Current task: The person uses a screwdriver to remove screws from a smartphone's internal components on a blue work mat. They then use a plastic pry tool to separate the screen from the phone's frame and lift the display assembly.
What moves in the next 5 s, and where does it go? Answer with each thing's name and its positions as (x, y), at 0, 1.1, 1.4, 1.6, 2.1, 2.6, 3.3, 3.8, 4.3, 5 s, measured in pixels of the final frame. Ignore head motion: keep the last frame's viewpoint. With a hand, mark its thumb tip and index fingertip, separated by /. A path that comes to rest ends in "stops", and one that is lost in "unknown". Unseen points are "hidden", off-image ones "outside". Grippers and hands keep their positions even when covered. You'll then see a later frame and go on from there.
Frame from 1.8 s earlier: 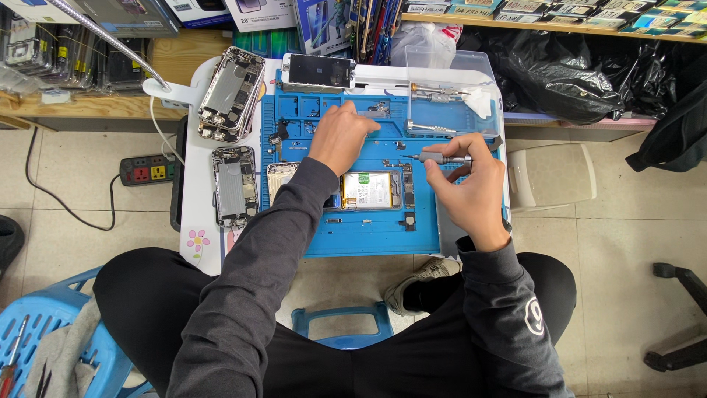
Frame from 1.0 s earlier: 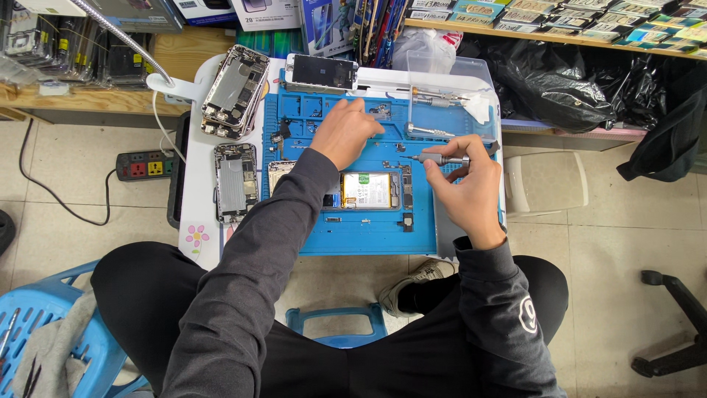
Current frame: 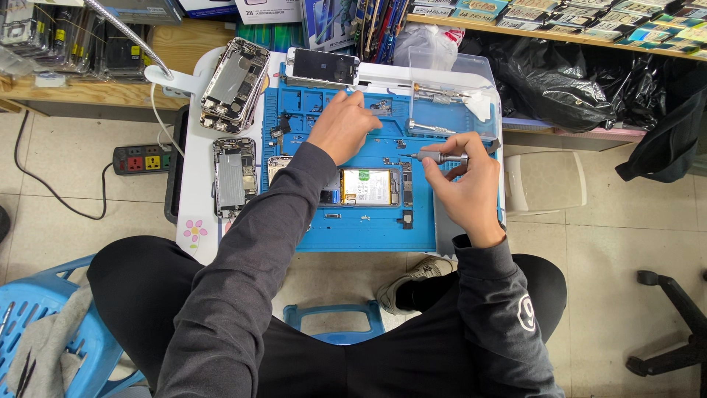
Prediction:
silver precision screwdriver: (437, 157) (410, 168) (393, 169) (370, 183) (355, 195) (351, 195) (352, 195) (345, 201) (340, 198) (332, 191)
left hand: (366, 126)/(375, 128) (329, 204)/(335, 174) (330, 204)/(334, 179) (329, 202)/(332, 179) (334, 203)/(332, 181) (338, 204)/(335, 180) (333, 206)/(332, 184) (333, 204)/(331, 185) stops
right hand: (427, 158)/(442, 150) (401, 162)/(405, 163) (391, 163)/(386, 166) (354, 185)/(360, 182) (342, 199)/(348, 193) (339, 199)/(344, 191) (340, 201)/(346, 193) (331, 203)/(341, 197) (343, 203)/(341, 199) (330, 189)/(331, 182)

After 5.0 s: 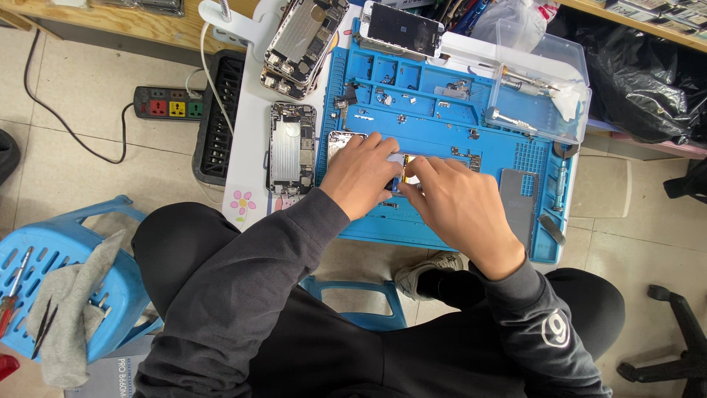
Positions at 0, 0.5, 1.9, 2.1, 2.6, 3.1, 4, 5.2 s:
silver precision screwdriver: (413, 186) (413, 190) (414, 187) (414, 189) (426, 189) (440, 182) (588, 167) (614, 122)
left hand: (389, 194)/(392, 174) (387, 193)/(394, 173) (387, 192)/(395, 172) (388, 193)/(395, 172) (396, 192)/(400, 173) (408, 179)/(396, 178) (443, 109)/(448, 108) (443, 105)/(441, 111)
right hand: (411, 183)/(414, 175) (420, 195)/(416, 185) (414, 204)/(414, 184) (419, 200)/(417, 188) (427, 196)/(426, 188) (440, 188)/(440, 181) (574, 157)/(586, 158) (611, 112)/(608, 111)

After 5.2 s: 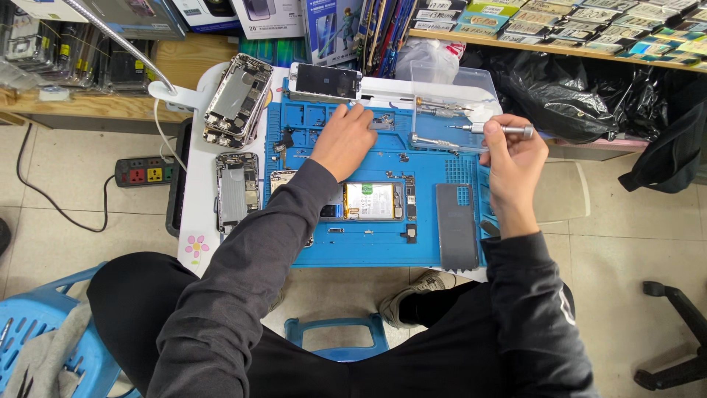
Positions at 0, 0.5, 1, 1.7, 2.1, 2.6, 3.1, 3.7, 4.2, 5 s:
silver precision screwdriver: (495, 129) (443, 119) (436, 117) (427, 111) stops
blue smartphone with exposed battery: (359, 201) (359, 201) (359, 201) (359, 201) (359, 201) (359, 201) (359, 201) (359, 201) (363, 203) (361, 184)
left hand: (367, 136)/(364, 141) (338, 179)/(345, 182) (342, 205)/(342, 187) (342, 205)/(337, 188) (341, 205)/(335, 187) (337, 203)/(333, 185) (328, 216)/(323, 182) (329, 215)/(320, 183) (328, 221)/(326, 182) (378, 209)/(363, 158)
right hand: (489, 121)/(489, 121) (444, 122)/(433, 115) (430, 125)/(426, 118) (427, 119)/(421, 108) (380, 147)/(370, 138) (388, 144)/(377, 142) (391, 143)/(374, 138) (370, 211)/(373, 184) (371, 212)/(372, 182) (388, 175)/(371, 175)

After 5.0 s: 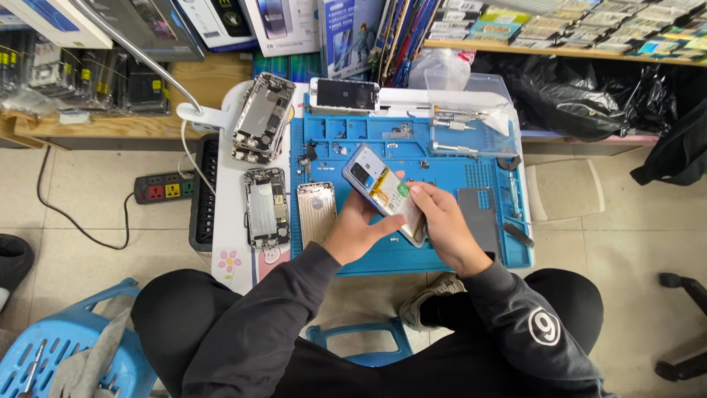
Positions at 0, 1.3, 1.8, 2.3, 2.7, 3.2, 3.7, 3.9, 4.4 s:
blue smartphone with exposed battery: (384, 195) (349, 191) (351, 194) (349, 194) (346, 194) (348, 195) (350, 194) (355, 194) (358, 194)
left hand: (410, 221)/(389, 171) (373, 196)/(317, 170) (377, 198)/(317, 169) (375, 198)/(313, 170) (375, 198)/(315, 171) (374, 198)/(314, 172) (378, 198)/(319, 168) (373, 201)/(323, 169) (381, 208)/(329, 170)
right hand: (415, 186)/(397, 187) (393, 238)/(385, 231) (394, 238)/(385, 231) (389, 239)/(385, 233) (390, 239)/(391, 241) (392, 234)/(395, 245) (394, 235)/(395, 242) (388, 237)/(391, 227) (390, 234)/(378, 216)

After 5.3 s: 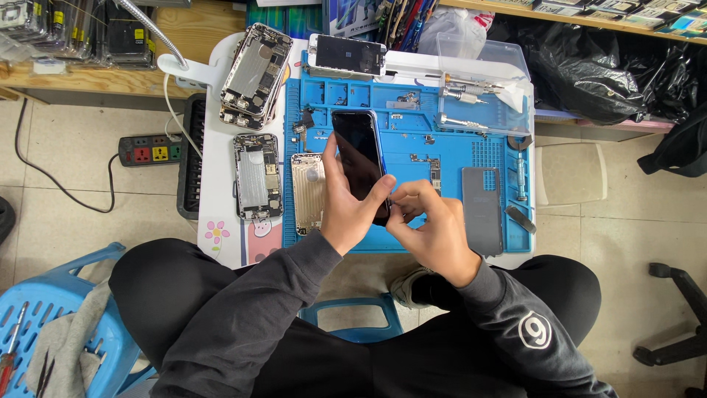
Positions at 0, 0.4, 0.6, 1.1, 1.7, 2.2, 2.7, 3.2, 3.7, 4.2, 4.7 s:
blue smartphone with exposed battery: (361, 165) (366, 171) (370, 174) (376, 179) (390, 181) (399, 184) (403, 186) (406, 189) (404, 189) (406, 189) (410, 191)
left hand: (390, 180)/(332, 131) (381, 177)/(344, 134) (386, 183)/(348, 137) (403, 199)/(363, 143) (412, 209)/(375, 147) (416, 215)/(383, 150) (418, 217)/(384, 150) (421, 221)/(390, 153) (417, 223)/(388, 157) (417, 226)/(391, 155) (417, 226)/(396, 159)
right hand: (398, 208)/(394, 199) (399, 202)/(396, 183) (401, 200)/(392, 180) (404, 202)/(397, 193) (418, 192)/(408, 167) (428, 201)/(444, 169) (430, 201)/(448, 173) (438, 207)/(451, 184) (439, 187)/(448, 164) (442, 197)/(443, 180) (446, 200)/(456, 188)

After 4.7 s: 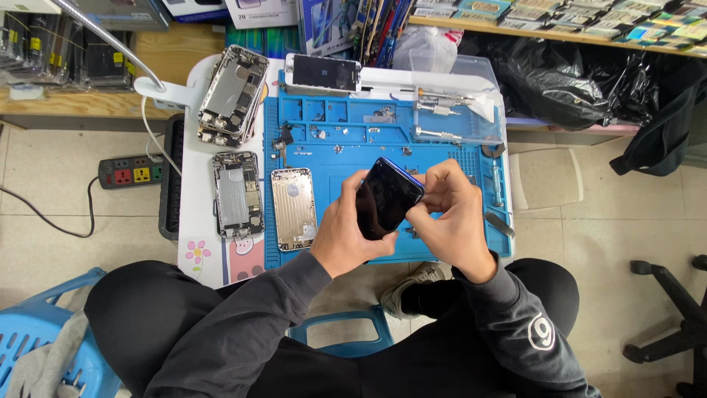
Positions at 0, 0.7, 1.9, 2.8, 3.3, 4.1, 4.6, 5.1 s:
blue smartphone with exposed battery: (387, 201) (366, 196) (321, 175) stops
left hand: (395, 236)/(371, 171) (383, 215)/(353, 162) (305, 171)/(328, 159) (301, 172)/(326, 158) (315, 174)/(344, 169) (316, 177)/(337, 168) (314, 178)/(343, 168) (308, 176)/(339, 161)
right hand: (421, 209)/(429, 197) (398, 203)/(408, 170) (370, 219)/(355, 208) (373, 214)/(361, 209) (377, 215)/(366, 214) (375, 216)/(363, 208) (370, 213)/(365, 213) (371, 212)/(363, 214)

